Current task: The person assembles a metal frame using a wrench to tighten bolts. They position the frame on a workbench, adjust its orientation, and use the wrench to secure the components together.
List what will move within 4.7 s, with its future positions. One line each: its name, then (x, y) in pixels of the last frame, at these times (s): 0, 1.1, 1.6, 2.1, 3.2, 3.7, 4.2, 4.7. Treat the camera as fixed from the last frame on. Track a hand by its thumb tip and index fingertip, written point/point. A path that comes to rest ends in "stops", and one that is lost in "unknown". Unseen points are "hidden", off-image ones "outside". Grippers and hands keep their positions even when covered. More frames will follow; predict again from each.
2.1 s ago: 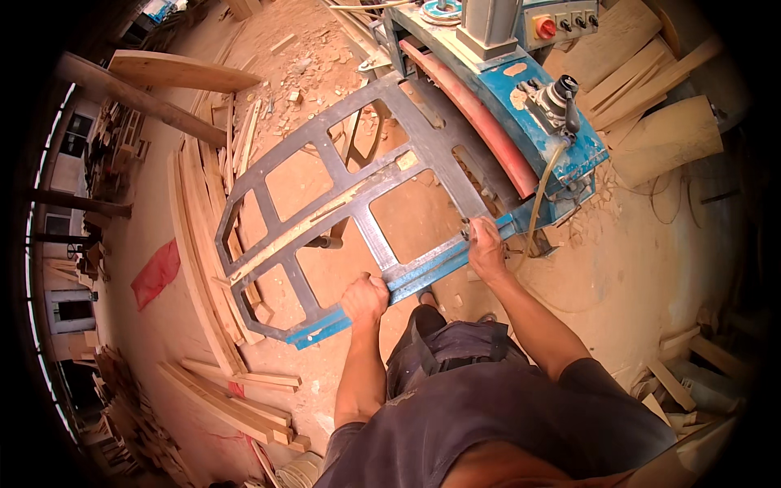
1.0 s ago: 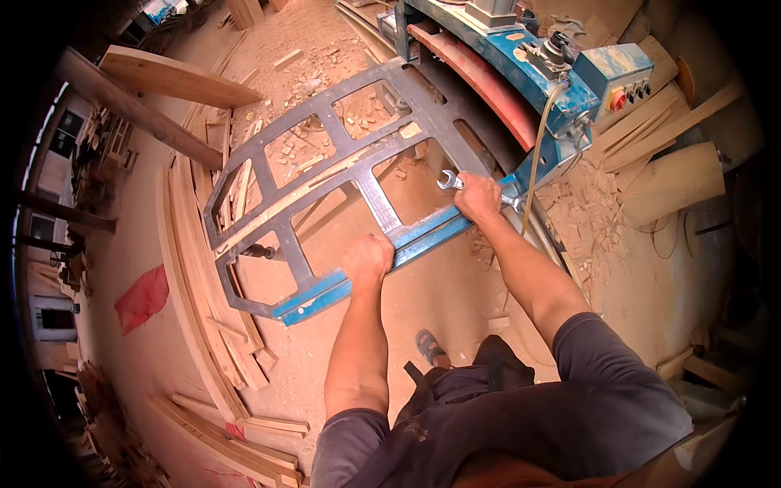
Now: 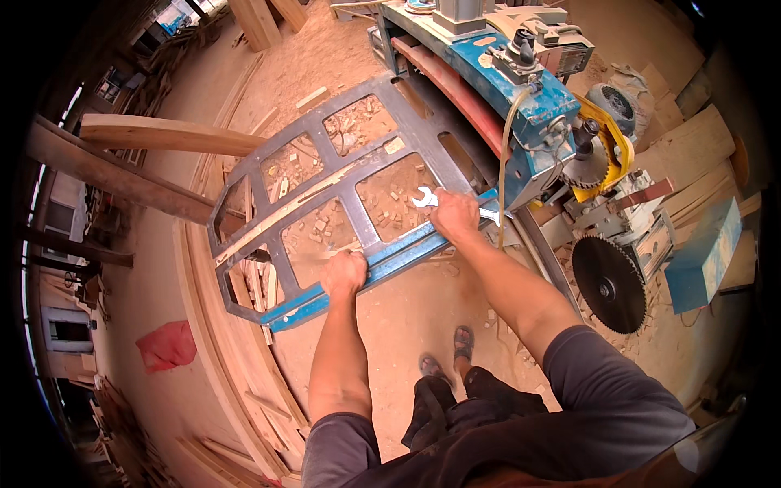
metal sliding table frame with blue fence: (338, 179) (293, 98) (291, 108) (299, 94) (294, 96) (291, 99) (285, 117) (299, 132)
large double open-end wrench: (459, 207) (375, 101) (370, 111) (381, 102) (375, 99) (376, 101) (376, 115) (400, 142)
left hand: (354, 253)/(352, 261) (301, 143)/(302, 152) (298, 151)/(299, 160) (307, 139)/(306, 150) (301, 140)/(300, 148) (299, 141)/(300, 151) (298, 154)/(302, 166) (313, 183)/(314, 194)
right hand: (439, 205)/(439, 201) (364, 103)/(365, 102) (362, 113)/(362, 111) (369, 104)/(370, 103) (364, 100)/(364, 96) (362, 102)/(364, 98) (363, 114)/(367, 112) (386, 138)/(388, 137)

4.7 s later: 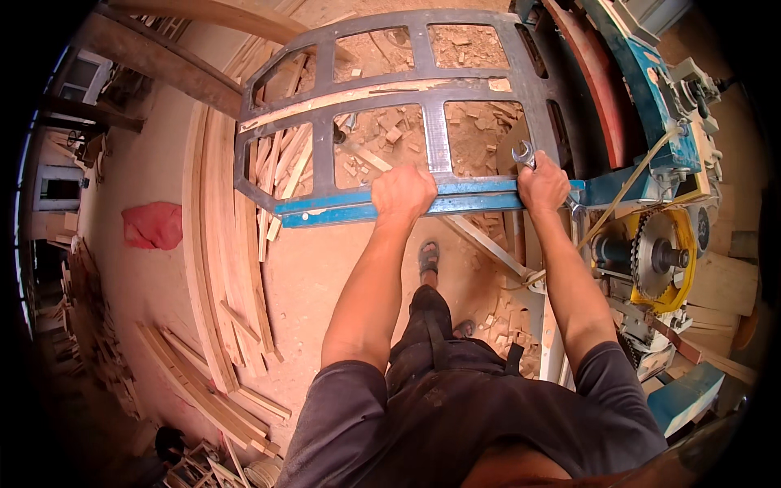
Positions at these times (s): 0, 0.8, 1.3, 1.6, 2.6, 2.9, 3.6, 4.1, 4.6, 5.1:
metal sliding table frame with blue fence: (427, 87) (425, 40) (421, 35) (418, 38) (436, 91) (431, 52) (428, 45) (421, 48) (442, 36) (456, 33)
large double open-end wrench: (545, 181) (534, 112) (535, 113) (535, 113) (549, 184) (540, 132) (535, 120) (531, 123) (541, 112) (544, 107)
left hand: (420, 171)/(410, 179) (416, 102)/(407, 112) (415, 101)/(405, 113) (415, 102)/(407, 117) (424, 178)/(415, 182) (420, 125)/(411, 132) (418, 111)/(409, 119) (413, 114)/(404, 121) (423, 103)/(414, 106) (380, 76)/(368, 79)
right hand: (533, 165)/(535, 163) (517, 96)/(520, 96) (519, 99)/(521, 97) (521, 98)/(523, 96) (534, 169)/(538, 166) (524, 120)/(527, 113) (520, 107)/(523, 102) (516, 110)/(518, 104) (525, 99)/(527, 92) (530, 96)/(530, 87)

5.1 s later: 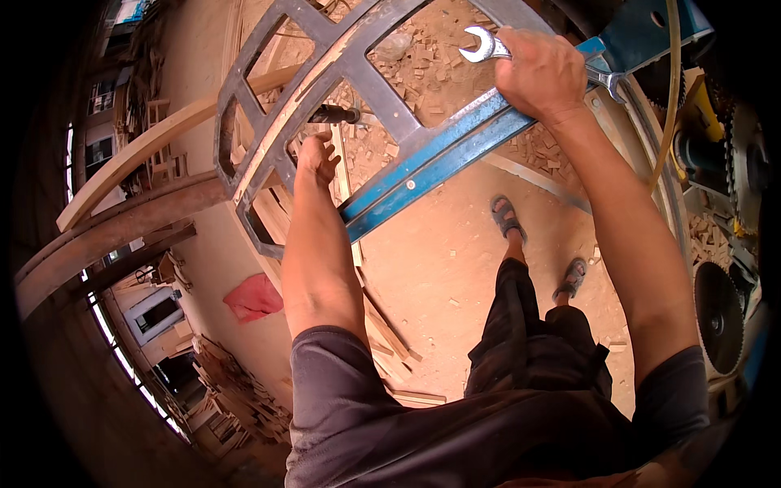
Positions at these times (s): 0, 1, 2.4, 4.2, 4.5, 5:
metal sliding table frame with blue fence: (338, 49) (401, 100) (409, 66) (389, 96) (354, 60) (329, 70)
large double open-end wrench: (544, 62) hidden hidden (577, 112) (533, 53) (517, 50)
left hand: (328, 130)/(324, 133) (386, 185)/(384, 193) (365, 164)/(368, 182) (380, 188)/(379, 198) (338, 150)/(341, 164) (332, 149)/(332, 163)
right hand: (513, 57)/(504, 40) (542, 97)/(542, 86) (533, 59)/(533, 56) (544, 98)/(545, 90) (486, 41)/(488, 32) (482, 37)/(482, 29)

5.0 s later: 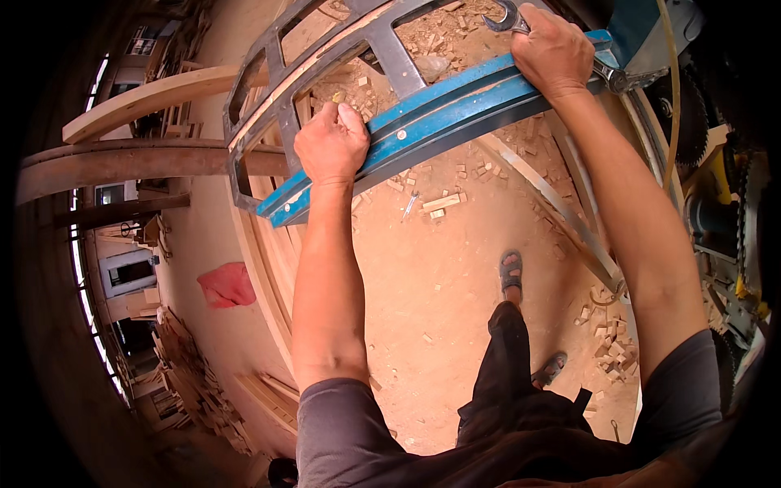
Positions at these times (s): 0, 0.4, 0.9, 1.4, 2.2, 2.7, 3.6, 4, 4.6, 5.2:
metal sliding table frame with blue fence: (370, 21) (344, 38) (354, 63) (356, 104) (352, 51) (336, 83) (355, 84) (356, 52) (349, 54) (349, 57)
large double open-end wrench: (556, 48) (550, 57) (568, 95) (599, 161) (571, 87) (574, 108) (591, 129) (567, 82) stops
left hand: (346, 106)/(341, 123) (341, 118)/(338, 126) (359, 157)/(358, 164) (369, 219)/(367, 226) (358, 150)/(353, 160) (355, 181)/(356, 187) (371, 186)/(365, 199) (359, 140)/(352, 154) stops
right hand: (525, 28)/(526, 22) (519, 38)/(521, 31) (541, 80)/(540, 70) (574, 139)/(576, 132) (540, 64)/(543, 62) (546, 91)/(551, 87) (562, 102)/(564, 105) (535, 59)/(539, 56) stops

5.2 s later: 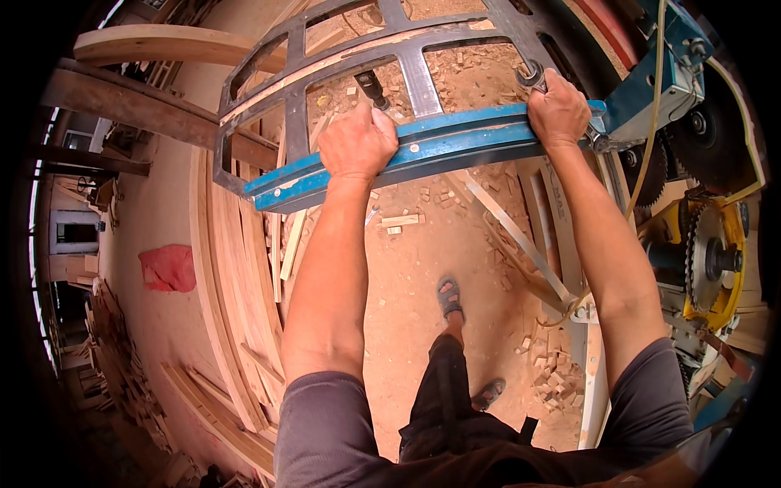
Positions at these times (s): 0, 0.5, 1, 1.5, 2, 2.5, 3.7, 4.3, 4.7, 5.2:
metal sliding table frame with blue fence: (400, 37) (388, 38) (373, 50) (379, 117) (437, 279) (454, 295) (407, 31) (387, 33) (353, 33) (327, 16)
large double open-end wrench: (563, 107) (561, 108) (556, 118) (583, 216) (602, 360) (599, 371) (563, 95) (555, 94) (545, 93) (533, 79)
left hand: (379, 111)/(367, 122) (374, 113)/(364, 126) (366, 128)/(362, 141) (379, 231)/(375, 240) (414, 375)/(402, 366) (418, 381)/(406, 370) (371, 95)/(363, 100) (364, 96)/(355, 108) (356, 118)/(352, 120) (202, 146)/(195, 139)
right hand: (541, 82)/(546, 85) (542, 84)/(543, 86) (537, 95)/(538, 96) (568, 194)/(570, 188) (591, 346)/(596, 339) (593, 351)/(595, 349) (541, 78)/(544, 73) (534, 75)/(540, 74) (523, 73)/(531, 74) (510, 56)/(519, 59)

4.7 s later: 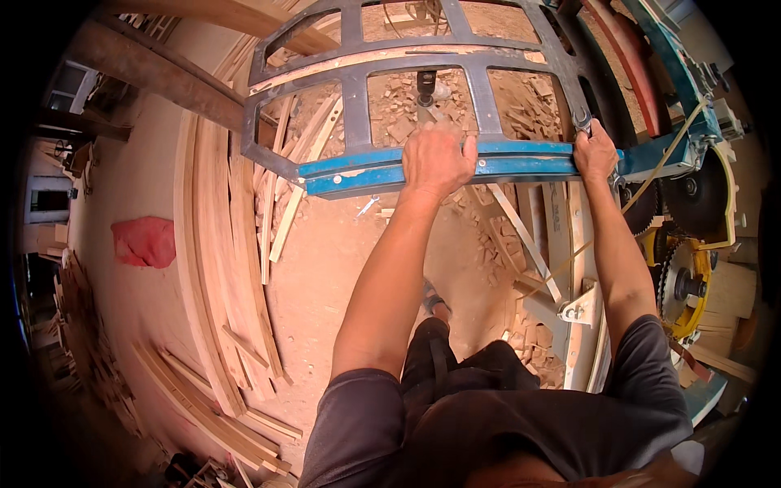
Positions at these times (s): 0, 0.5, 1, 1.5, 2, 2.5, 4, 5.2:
metal sliding table frame with blue fence: (464, 50) (441, 23) (418, 13) outside (435, 20) (438, 53) (371, 113) (364, 131)
large double open-end wrench: (597, 149) (590, 135) (559, 105) (300, 97) (308, 137) (309, 181) (396, 232) (396, 261)
left hand: (469, 140)/(457, 137) (254, 119)/(240, 108) (260, 86)/(252, 78) (274, 34)/(278, 34) (276, 42)/(267, 50) (271, 70)/(266, 74) (307, 59)/(315, 61) (297, 67)/(306, 77)
right hand: (585, 130)/(589, 130) (577, 110)/(581, 114) (548, 90)/(548, 87) (311, 96)/(312, 81) (289, 123)/(291, 115) (286, 170)/(286, 163) (397, 220)/(406, 235) (396, 246)/(402, 262)

